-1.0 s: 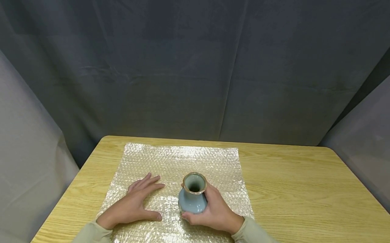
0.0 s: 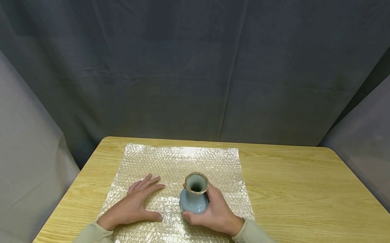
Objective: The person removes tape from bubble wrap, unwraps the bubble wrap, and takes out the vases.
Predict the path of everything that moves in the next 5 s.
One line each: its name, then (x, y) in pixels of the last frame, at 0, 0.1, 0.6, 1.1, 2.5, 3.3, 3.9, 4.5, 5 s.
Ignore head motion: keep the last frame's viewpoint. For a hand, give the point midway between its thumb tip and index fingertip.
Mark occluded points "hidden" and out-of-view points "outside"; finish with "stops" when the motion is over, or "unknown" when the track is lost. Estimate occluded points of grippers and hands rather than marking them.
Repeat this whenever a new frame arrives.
light blue ceramic vase: (194, 195) (195, 195) (196, 193) (199, 190) (208, 180) (212, 176) (216, 173) (219, 171) (222, 168)
right hand: (191, 194) (191, 195) (192, 193) (195, 188) (205, 177) (210, 172) (213, 169) (217, 166) (220, 164)

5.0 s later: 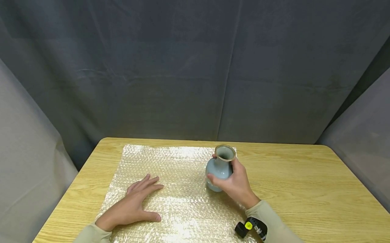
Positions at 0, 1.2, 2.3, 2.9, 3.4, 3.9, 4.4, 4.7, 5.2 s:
light blue ceramic vase: (220, 167) (230, 161) (236, 158) (240, 157) (243, 155) (247, 153) (250, 153) (251, 152) (253, 152)
right hand: (217, 163) (228, 156) (235, 151) (239, 150) (241, 149) (246, 146) (249, 146) (250, 145) (252, 144)

